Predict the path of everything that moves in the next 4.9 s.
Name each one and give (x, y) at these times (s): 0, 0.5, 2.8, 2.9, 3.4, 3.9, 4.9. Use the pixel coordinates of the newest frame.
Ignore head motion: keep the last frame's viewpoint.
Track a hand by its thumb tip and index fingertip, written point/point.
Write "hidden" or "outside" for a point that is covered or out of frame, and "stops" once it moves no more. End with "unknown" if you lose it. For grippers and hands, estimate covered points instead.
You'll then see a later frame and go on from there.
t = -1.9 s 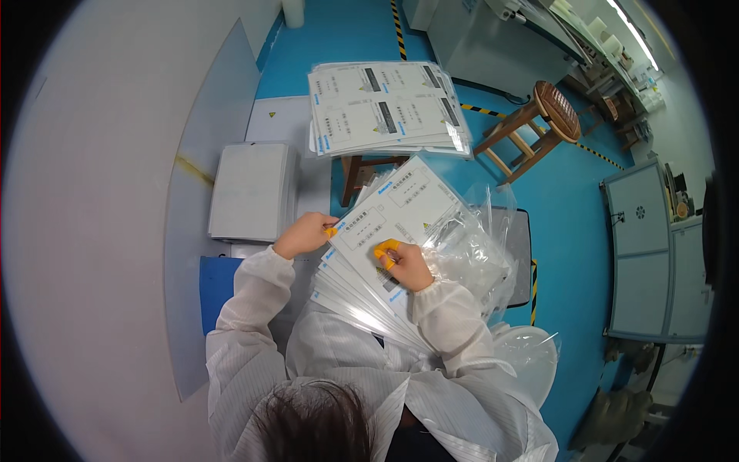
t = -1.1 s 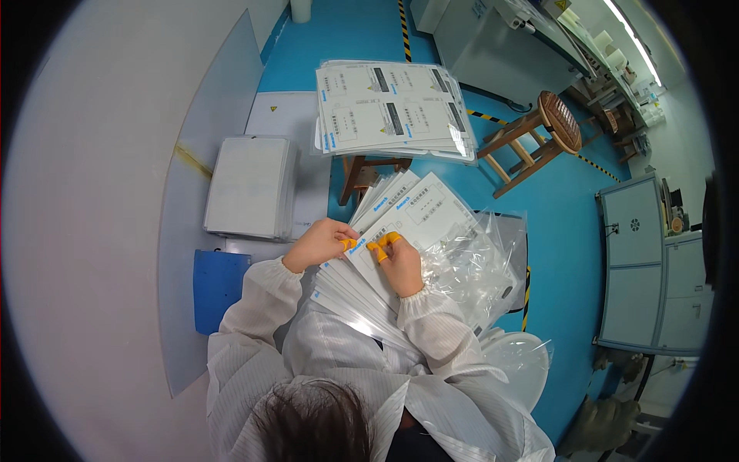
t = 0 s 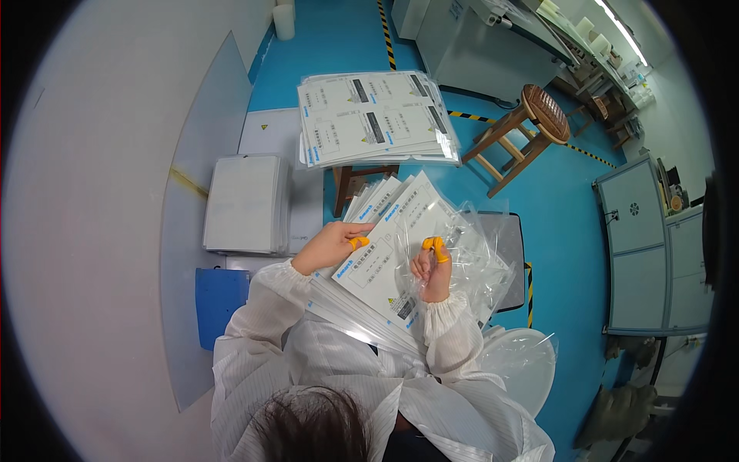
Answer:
white printed label sheet: (413, 252) (363, 203) (375, 116) stops
white printed label sheet: hidden (448, 289) (405, 253) (405, 253) stops
bunch of clear plastic film: (462, 256) (522, 271) (445, 261) stops
left hand: (364, 243)/(373, 230) (265, 198)/(269, 184) (322, 246)/(327, 236) (325, 247)/(332, 238) (327, 252)/(337, 242) (332, 251)/(339, 242) (340, 245)/(344, 235)
right hand: (447, 240)/(430, 246) (586, 313)/(584, 308) (351, 263)/(355, 260) (344, 270)/(353, 264) (336, 273)/(353, 264) (329, 280)/(354, 262) (343, 273)/(348, 263)

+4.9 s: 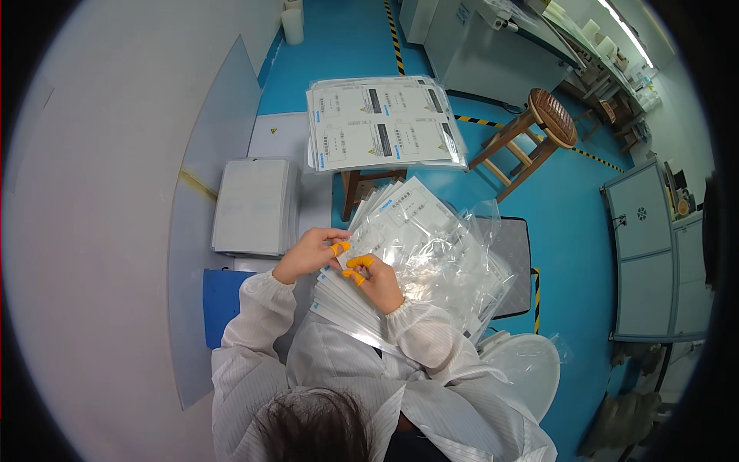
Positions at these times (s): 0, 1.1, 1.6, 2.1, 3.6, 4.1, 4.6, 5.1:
white printed label sheet: (417, 258) (420, 257) (420, 256) (402, 258) (392, 132) (386, 118) stops
bunch of clear plastic film: (448, 264) (448, 263) (449, 262) (468, 264) (516, 362) (504, 378) (498, 395) (501, 384)
left hand: (346, 248)/(351, 238) (343, 268)/(356, 234) (343, 265)/(356, 231) (327, 264)/(337, 234) (309, 183)/(305, 162) (322, 154)/(313, 141) (317, 153)/(307, 145) (332, 205)/(334, 193)
right hand: (349, 275)/(354, 266) (354, 272)/(356, 264) (356, 269)/(359, 263) (467, 251)/(464, 243) (489, 360)/(487, 359) (479, 367)/(490, 358) (456, 368)/(462, 360) (535, 348)/(536, 345)

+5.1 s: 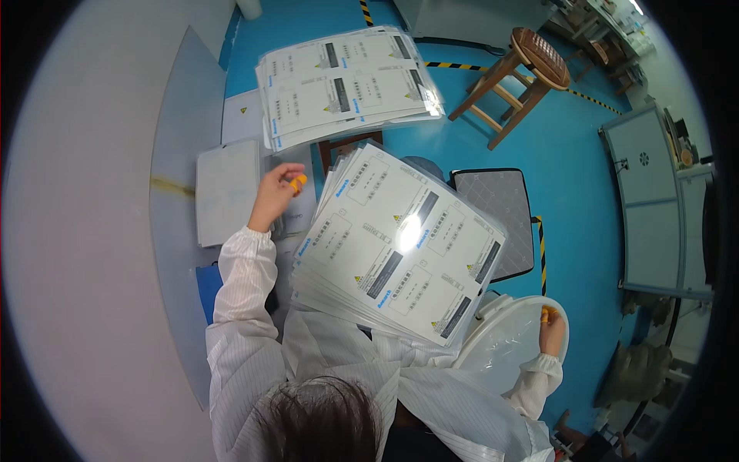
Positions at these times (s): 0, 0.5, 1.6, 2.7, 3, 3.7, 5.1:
white printed label sheet: (400, 243) (395, 232) (397, 233) (397, 226) (400, 228) (343, 70) (345, 72)
white printed label sheet: hidden hidden hidden hidden hidden (401, 243) (397, 222)
bunch of clear plastic film: hidden hidden hidden (376, 225) (394, 225) (534, 250) (440, 225)
left hand: (298, 184)/(299, 170) (297, 249)/(304, 237) (302, 250)/(308, 240) (305, 248)/(317, 233) (313, 226)/(322, 209) (261, 114)/(260, 104) (296, 235)/(301, 218)
right hand: (541, 313)/(541, 308) (350, 258)/(345, 246) (317, 264)/(327, 254) (394, 219)/(391, 219) (409, 218)/(406, 216) (595, 298)/(591, 300) (326, 245)/(334, 234)

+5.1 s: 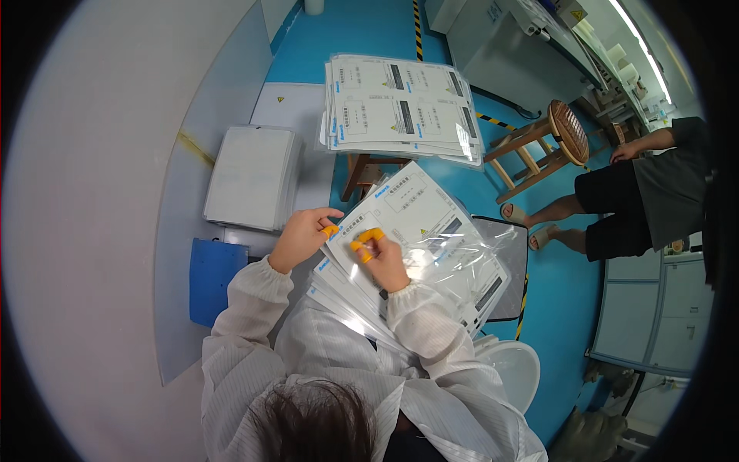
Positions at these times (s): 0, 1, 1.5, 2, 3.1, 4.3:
white printed label sheet: (416, 246) (419, 246) (419, 247) (420, 245) (421, 259) (429, 261)
left hand: (330, 233)/(338, 218) (334, 240)/(342, 226) (333, 241)/(343, 227) (326, 249)/(339, 226) (347, 223)/(353, 217) (355, 223)/(360, 215)
right hand: (355, 249)/(364, 241) (366, 241)/(374, 235) (349, 260)/(356, 250) (413, 236)/(409, 229) (407, 237)/(403, 237) (415, 240)/(410, 240)

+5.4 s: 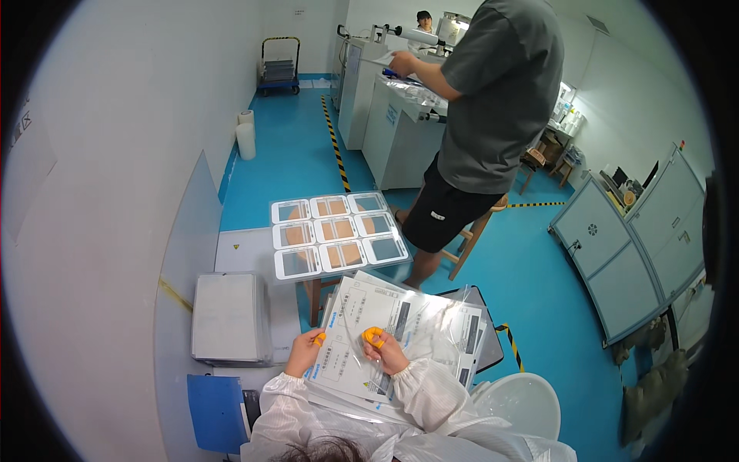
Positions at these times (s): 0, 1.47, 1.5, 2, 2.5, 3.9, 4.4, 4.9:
white printed label sheet: (398, 344) (335, 216) (337, 218) (337, 226) (331, 225) stops
white printed label sheet: hidden (392, 351) (392, 351) (392, 351) (392, 351) (405, 347) (409, 346) (413, 344)
bunch of clear plastic film: (425, 329) (514, 323) (514, 325) (510, 331) (417, 320) (434, 344) stops
left hand: (323, 338)/(326, 332) (273, 251)/(276, 243) (276, 246)/(278, 239) (279, 238)/(283, 235) (295, 322)/(298, 314) (343, 358)/(345, 347) (342, 361)/(345, 348) (343, 354)/(348, 346)
right hand: (371, 335)/(366, 340) (562, 359)/(557, 358) (561, 359)/(557, 358) (579, 343)/(573, 338) (421, 349)/(417, 343) (350, 391)/(363, 377) (355, 374)/(364, 366) (359, 372)/(361, 367)

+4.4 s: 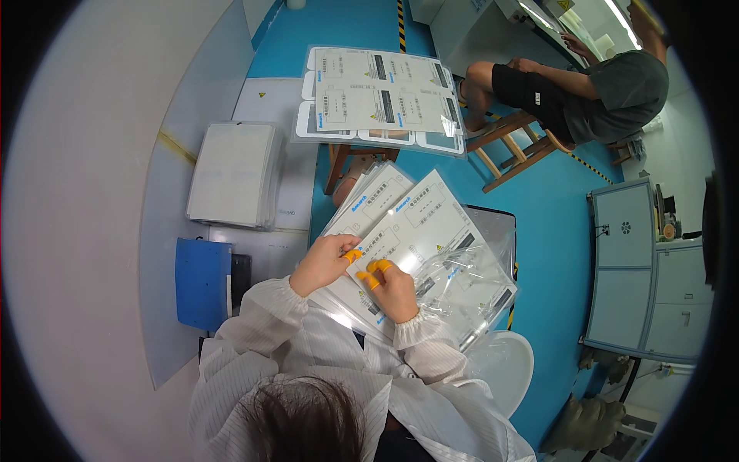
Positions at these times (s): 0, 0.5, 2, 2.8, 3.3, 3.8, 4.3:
white printed label sheet: (427, 258) (433, 258) (418, 193) (384, 93) (390, 111) stops
bunch of clear plastic film: (464, 277) (465, 280) (500, 364) (476, 396) (471, 377) (468, 377) (493, 367)
left hand: (351, 259)/(358, 243) (355, 252)/(363, 241) (344, 148)/(353, 138) (315, 94)/(314, 85) (321, 182)/(331, 171) (310, 229)/(317, 209) (432, 363)/(453, 356)
right hand: (362, 279)/(375, 271) (367, 277)/(371, 271) (498, 390)/(504, 388) (469, 395)/(468, 393) (468, 395)/(466, 389) (420, 397)/(417, 391) (453, 385)/(453, 382)

